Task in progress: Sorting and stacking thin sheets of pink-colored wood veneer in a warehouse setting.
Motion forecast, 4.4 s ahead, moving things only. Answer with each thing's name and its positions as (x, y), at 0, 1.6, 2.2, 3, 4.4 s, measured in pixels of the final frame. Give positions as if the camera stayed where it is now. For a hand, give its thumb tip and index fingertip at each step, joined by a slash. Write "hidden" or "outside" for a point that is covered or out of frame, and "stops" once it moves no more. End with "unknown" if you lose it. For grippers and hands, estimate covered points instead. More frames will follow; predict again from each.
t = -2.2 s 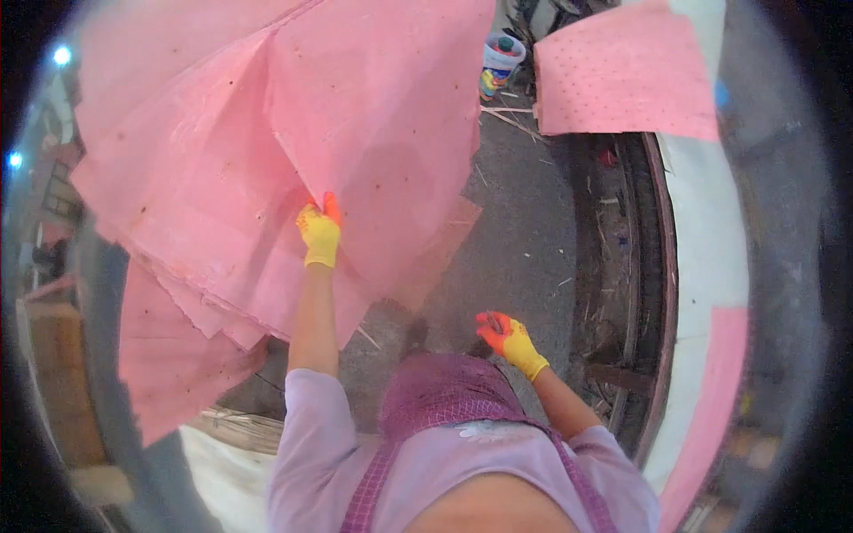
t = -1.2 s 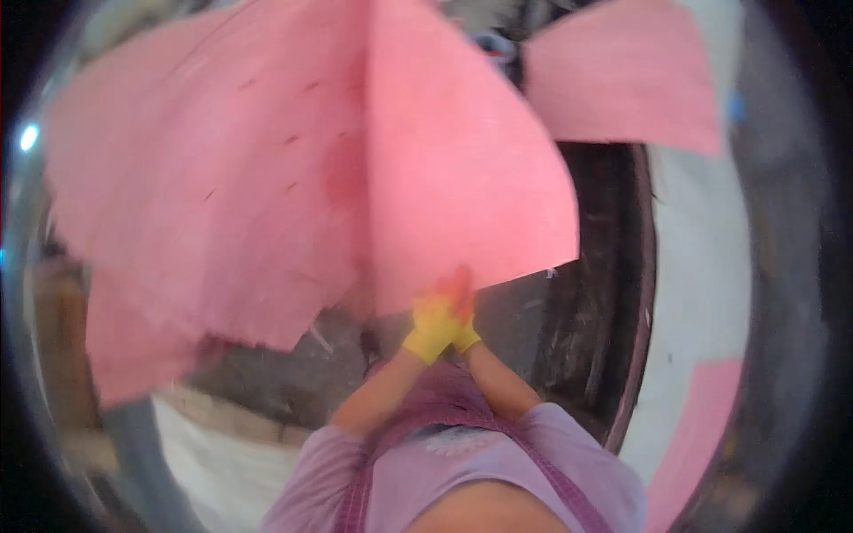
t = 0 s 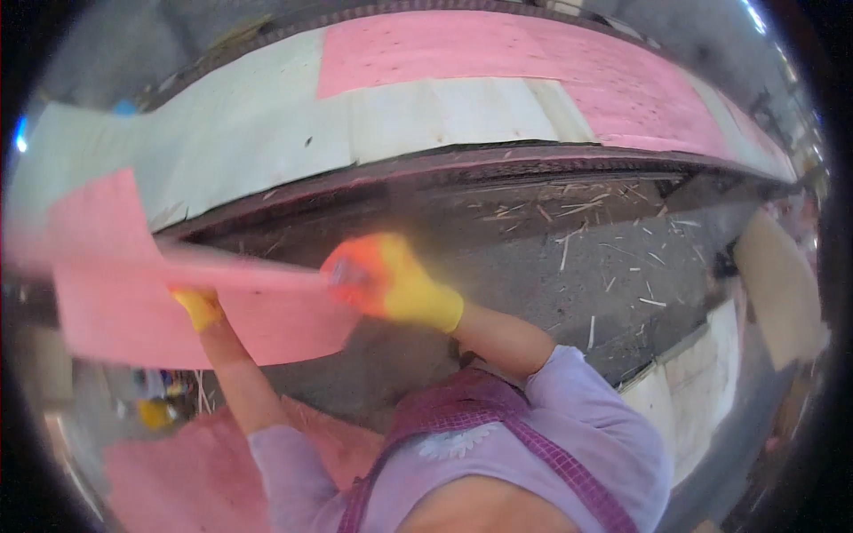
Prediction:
large pink veneer sheet: (213, 286) (452, 165) (456, 165) (439, 181) (468, 119)
left hand: (151, 260)/(163, 238) (288, 188)/(285, 183) (292, 216)/(290, 214) (293, 211)/(292, 207) (351, 94)/(349, 89)
right hand: (342, 293)/(335, 267) (530, 209)/(527, 206) (548, 207)/(545, 206) (540, 235)/(535, 234) (502, 143)/(519, 139)

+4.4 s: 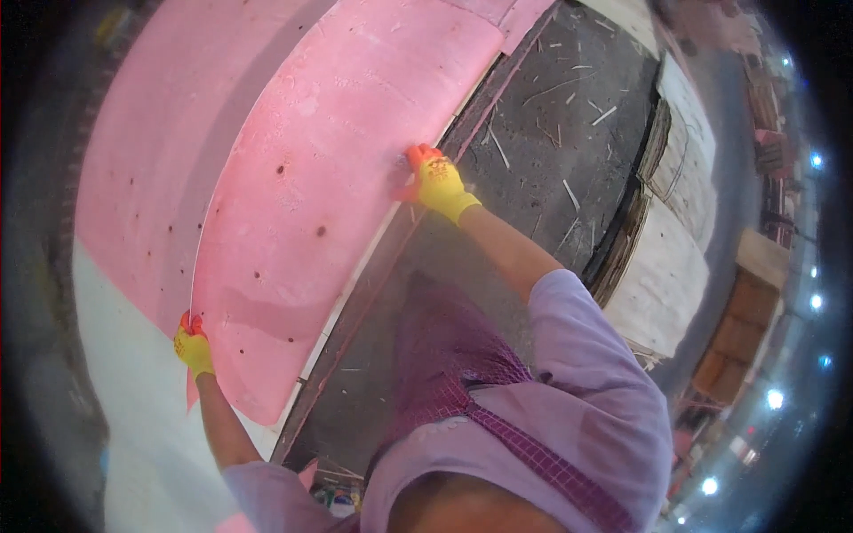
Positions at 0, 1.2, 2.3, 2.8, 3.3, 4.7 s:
large pink veneer sheet: (320, 193) (299, 268) (358, 332) (296, 265) (285, 271) (293, 261)
flat metal knife: hidden hidden hidden (377, 326) (355, 301) hidden
left hand: (197, 321)/(186, 314) (216, 311)/(200, 292) (337, 415)/(333, 385) (285, 367)/(286, 325) (281, 360)/(284, 322) (325, 338)/(308, 325)
right hand: (399, 195)/(409, 159) (307, 341)/(311, 322) (473, 419)/(481, 400) (373, 335)/(372, 330) (349, 305)/(349, 311) (372, 260)/(368, 230)

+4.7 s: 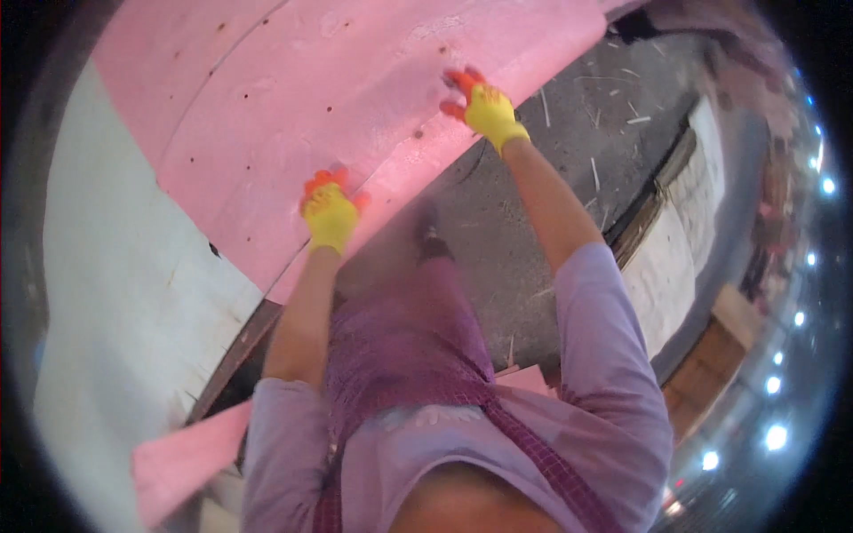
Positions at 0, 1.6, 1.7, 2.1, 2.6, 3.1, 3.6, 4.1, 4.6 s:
large pink veneer sheet: (333, 113) (300, 100) stops
long pink veneer panel: (433, 149) (489, 192) (454, 234) (404, 265) (393, 435) (70, 451) (160, 358) (153, 346) (146, 348)
flat metal knife: hidden hidden hidden hidden hidden (130, 506) (260, 354) (247, 344) hidden
left hand: (351, 194)/(337, 171) (435, 278)/(436, 270) (437, 296)/(438, 290) (452, 292)/(449, 288) (386, 426)/(363, 424) (136, 403)/(117, 399) (201, 355)/(198, 355) (192, 389)/(195, 385) (191, 396)/(197, 393)
right hand: (446, 111)/(452, 82) (532, 150)/(541, 147) (501, 203)/(505, 199) (501, 229)/(500, 232) (626, 288)/(634, 241) (127, 503)/(103, 488) (238, 349)/(247, 352) (231, 328)/(239, 329) (220, 335)/(225, 336)

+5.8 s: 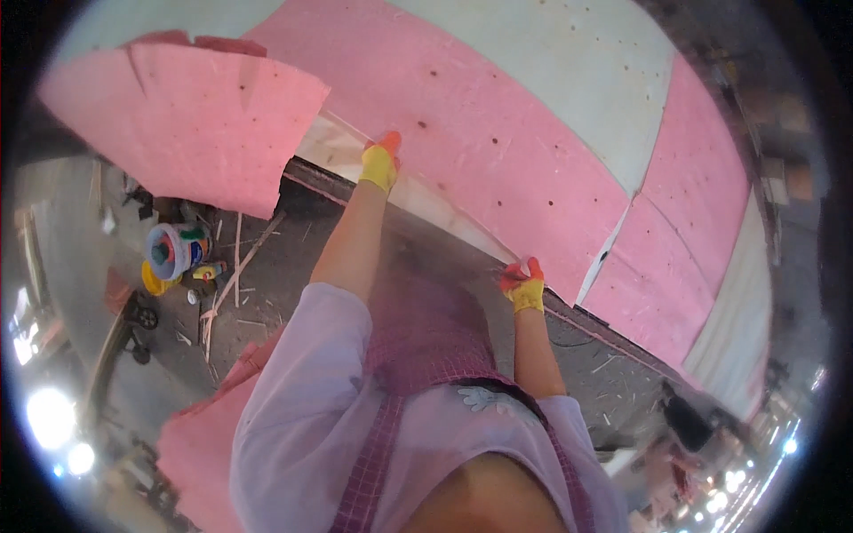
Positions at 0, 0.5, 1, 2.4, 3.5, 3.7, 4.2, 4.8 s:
wide pink veneer sheet: (207, 460) (207, 460) (207, 460) outside outside outside hidden (586, 27)
flat metal knife: (513, 272) (519, 266) (481, 290) (347, 460) outside outside hidden (537, 89)
left hand: (394, 137)/(383, 139) (368, 191)/(353, 193) (368, 435)/(362, 439) (378, 520)/(374, 519) outside outside unknown
right hand: (531, 260)/(522, 268) (534, 246)/(531, 251) (466, 275)/(454, 256) (340, 465)/(338, 457) outside outside unknown

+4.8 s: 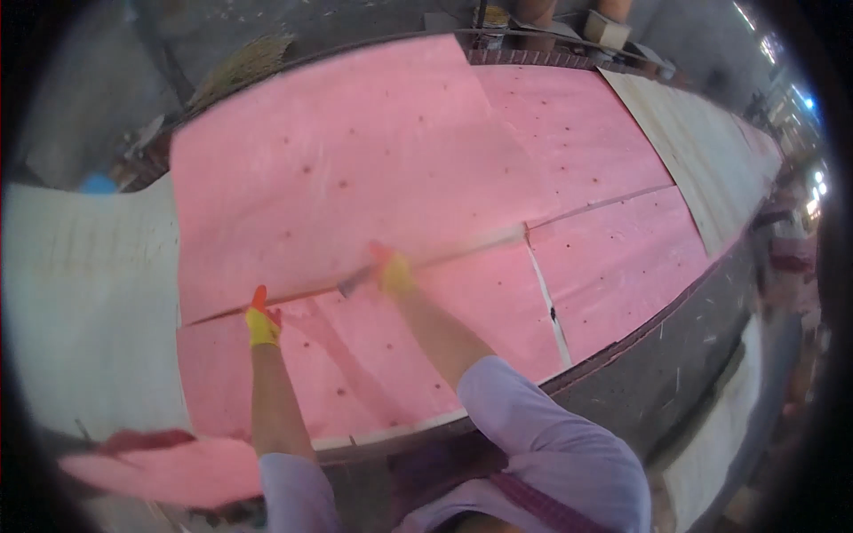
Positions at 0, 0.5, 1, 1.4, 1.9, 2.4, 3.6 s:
wide pink veneer sheet: (346, 173) (337, 191) (337, 191) (330, 196) (319, 208) (353, 222) (353, 222)
flat metal knife: (363, 276) (442, 256) (465, 262) (471, 271) (475, 267) (506, 418) hidden
left hand: (244, 294)/(241, 293) (261, 289)/(266, 286) (276, 292)/(282, 291) (290, 297)/(291, 295) (288, 298)/(289, 307) (301, 441)/(305, 451) (292, 422)/(296, 420)
right hand: (366, 250)/(366, 254) (459, 231)/(460, 233) (475, 233)/(476, 235) (475, 240)/(475, 243) (476, 237)/(476, 242) (474, 388)/(475, 400) (467, 390)/(468, 393)

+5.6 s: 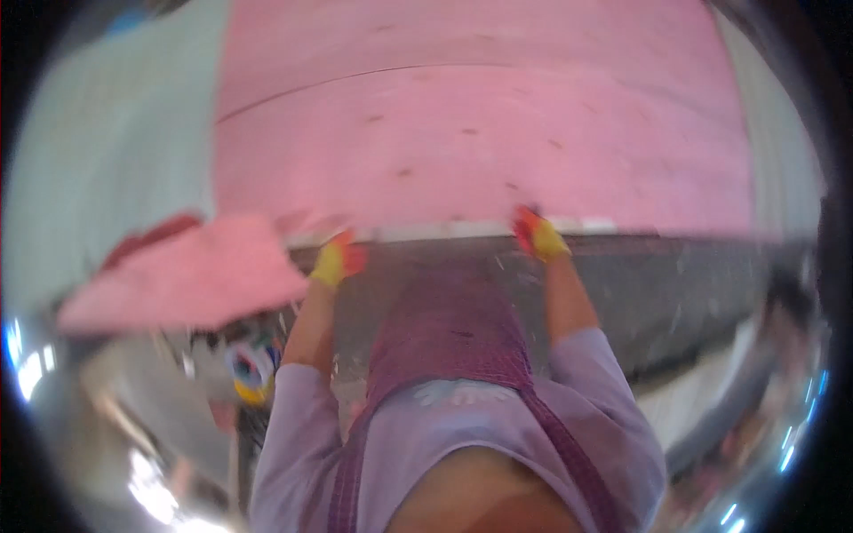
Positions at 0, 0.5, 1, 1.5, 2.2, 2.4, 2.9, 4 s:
narrow pink veneer strip: hidden hidden (301, 219) (480, 263) (625, 368) (592, 289) (513, 275) (440, 237)
flat metal knife: hidden (288, 188) (302, 158) (614, 318) (624, 441) (605, 377) (617, 321) (518, 266)
left hand: (345, 236)/(353, 234) (238, 211)/(241, 198) (247, 239)/(246, 236) (243, 253)/(237, 251) (555, 320)/(565, 306) (575, 312)/(581, 297) (426, 265)/(442, 264) (356, 241)/(323, 239)
right hand: (521, 212)/(519, 227) (278, 209)/(284, 187) (297, 176)/(309, 172) (633, 284)/(630, 284) (666, 448)/(671, 398) (637, 366)/(617, 345) (637, 311)/(630, 313) (533, 240)/(530, 241)

